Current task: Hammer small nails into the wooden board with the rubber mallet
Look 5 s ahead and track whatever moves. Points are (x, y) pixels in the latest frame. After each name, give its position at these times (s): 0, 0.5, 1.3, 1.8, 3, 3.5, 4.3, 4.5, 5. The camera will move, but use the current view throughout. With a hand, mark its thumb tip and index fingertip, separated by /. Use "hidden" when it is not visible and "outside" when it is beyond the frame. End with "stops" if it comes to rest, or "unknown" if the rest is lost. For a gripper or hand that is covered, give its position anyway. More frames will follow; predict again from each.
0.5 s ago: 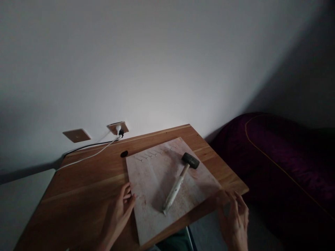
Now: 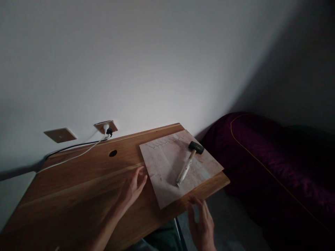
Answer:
left hand: (145, 176)/(145, 169) (107, 188)/(110, 183) (106, 186)/(107, 183) (108, 187)/(109, 184) (108, 182)/(111, 178) (107, 182)/(110, 179) (106, 182)/(108, 178) (108, 182)/(111, 180) (110, 183)/(113, 183)
right hand: (189, 205)/(186, 199) (114, 192)/(114, 190) (116, 189)/(113, 188) (115, 189)/(113, 189) (115, 190)/(113, 191) (115, 189)/(113, 190) (116, 188)/(115, 181) (115, 188)/(114, 185) (115, 189)/(113, 188)

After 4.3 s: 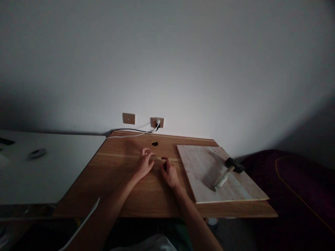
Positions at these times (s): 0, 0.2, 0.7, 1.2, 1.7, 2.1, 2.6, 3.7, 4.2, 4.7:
pale square wooden board: (215, 169) (215, 169) (215, 169) (215, 169) (215, 169) (215, 169) (215, 169) (215, 169) (213, 170) (202, 172)
right hand: (162, 165)/(160, 160) (161, 164)/(159, 162) (161, 165)/(159, 164) (161, 165)/(158, 164) (161, 165)/(158, 164) (161, 165)/(158, 164) (161, 165)/(158, 164) (187, 159)/(188, 155) (186, 160)/(187, 154) (173, 161)/(175, 155)

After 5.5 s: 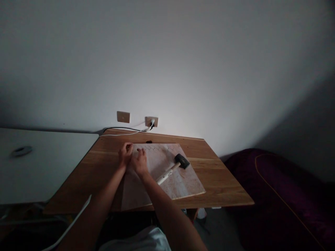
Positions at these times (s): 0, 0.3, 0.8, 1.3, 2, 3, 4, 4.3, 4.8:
rubber mallet: (171, 172) (171, 172) (184, 183) (192, 181) hidden (208, 180) stops
left hand: (132, 146)/(133, 145) (141, 152)/(143, 147) (145, 155)/(145, 150) (148, 153)/(146, 150) (146, 154)/(146, 151) (140, 151)/(144, 146) stops
right hand: (134, 158)/(137, 150) (145, 172)/(143, 162) (181, 191)/(170, 180) (188, 175)/(187, 171) unknown

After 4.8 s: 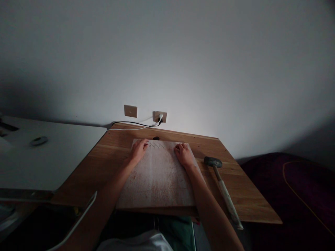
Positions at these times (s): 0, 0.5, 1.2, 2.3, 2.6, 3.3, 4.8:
left hand: (146, 146)/(150, 143) (144, 147)/(150, 144) (149, 146)/(152, 145) (154, 147)/(158, 145) (151, 147)/(154, 145) (149, 146)/(154, 146) (153, 147)/(159, 145)

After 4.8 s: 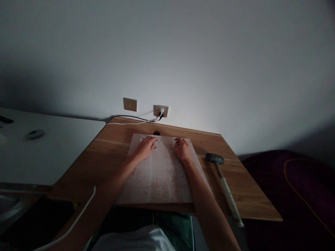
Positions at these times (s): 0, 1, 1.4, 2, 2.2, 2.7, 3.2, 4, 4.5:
left hand: (153, 143)/(159, 141) (164, 142)/(166, 138) (159, 143)/(163, 140) (138, 125)/(149, 123) (138, 125)/(149, 123) (151, 129)/(153, 129) (153, 142)/(157, 141) (155, 141)/(157, 143) (160, 142)/(156, 145)
right hand: (177, 143)/(174, 141) (169, 144)/(169, 144) (170, 143)/(170, 143) (159, 141)/(161, 146) (145, 145)/(151, 153) (166, 140)/(163, 139) (171, 142)/(171, 142) (170, 143)/(168, 142) (170, 142)/(167, 141)

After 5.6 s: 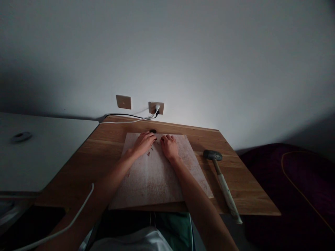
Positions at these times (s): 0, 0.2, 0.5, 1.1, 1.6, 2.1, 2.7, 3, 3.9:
left hand: (155, 140)/(156, 143) (155, 140)/(155, 142) (155, 140)/(155, 142) (156, 140)/(154, 141) (154, 140)/(156, 141) (157, 140)/(155, 143) (158, 154)/(160, 145) (153, 157)/(154, 147) (152, 150)/(154, 147)
right hand: (161, 140)/(159, 141) (162, 140)/(158, 140) (162, 141)/(158, 140) (163, 139)/(158, 138) (168, 140)/(163, 139) (172, 139)/(168, 138) (168, 142)/(167, 140) (166, 150)/(164, 143) (169, 145)/(164, 142)

